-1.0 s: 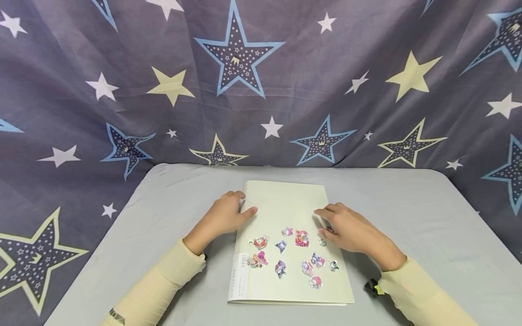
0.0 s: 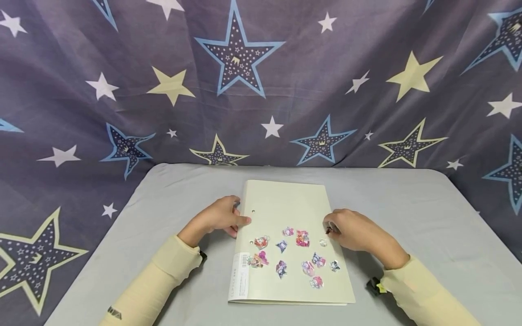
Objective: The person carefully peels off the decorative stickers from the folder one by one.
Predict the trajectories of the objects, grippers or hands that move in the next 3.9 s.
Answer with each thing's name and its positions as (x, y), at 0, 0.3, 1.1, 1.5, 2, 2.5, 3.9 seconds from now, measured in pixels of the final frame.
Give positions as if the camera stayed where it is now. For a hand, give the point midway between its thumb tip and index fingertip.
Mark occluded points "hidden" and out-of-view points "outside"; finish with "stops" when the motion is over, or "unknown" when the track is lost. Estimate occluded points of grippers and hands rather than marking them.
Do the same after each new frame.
dark purple and white sticker: (329, 229) (331, 229) (330, 230) (330, 229) (331, 228) (332, 222) (345, 225)
right hand: (322, 232) (324, 233) (327, 234) (327, 233) (326, 227) (329, 223) (343, 222)

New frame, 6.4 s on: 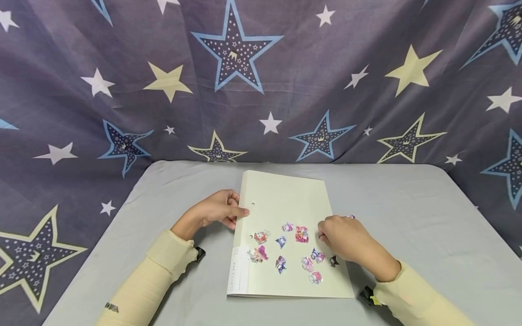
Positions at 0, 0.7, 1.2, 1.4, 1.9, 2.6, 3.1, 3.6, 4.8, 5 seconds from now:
right hand: (315, 237) (320, 233) (329, 223) (338, 219) (340, 229) (332, 245) (332, 254) stops

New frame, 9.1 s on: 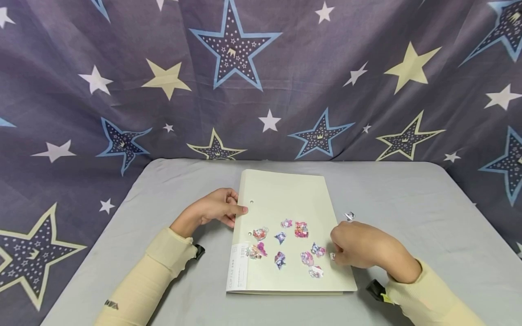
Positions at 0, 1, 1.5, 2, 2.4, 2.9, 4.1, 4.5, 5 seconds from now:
small black and white character sticker: (333, 256) (348, 245) (350, 242) hidden hidden hidden hidden hidden hidden
right hand: (335, 254) (343, 240) (346, 235) (340, 236) (330, 239) (319, 248) stops

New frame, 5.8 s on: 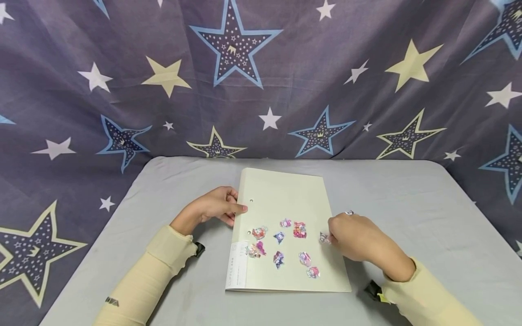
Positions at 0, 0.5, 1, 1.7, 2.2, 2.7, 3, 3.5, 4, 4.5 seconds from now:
purple and pink character sticker: (325, 238) (346, 225) (352, 228) (355, 229) stops
right hand: (326, 238) (347, 225) (351, 226) (353, 227) (342, 233) (328, 246) (320, 258) (316, 264) (310, 266) (310, 265)

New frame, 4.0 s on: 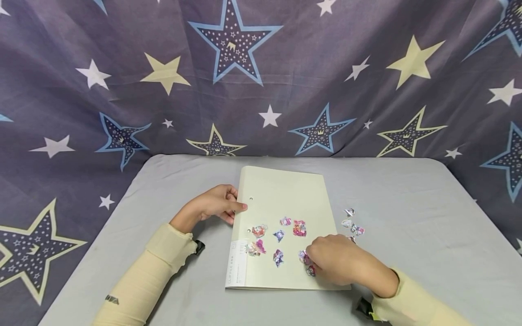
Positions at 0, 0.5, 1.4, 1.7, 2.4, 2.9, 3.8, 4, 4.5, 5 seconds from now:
round pink and white sticker: (311, 270) (311, 270) (309, 269) (309, 268) (310, 268) (312, 266) (334, 251) (339, 247) (349, 248) (351, 249)
right hand: (310, 264) (310, 263) (310, 267) (311, 267) (313, 268) (313, 266) (334, 250) (338, 245) (346, 241) (346, 238)

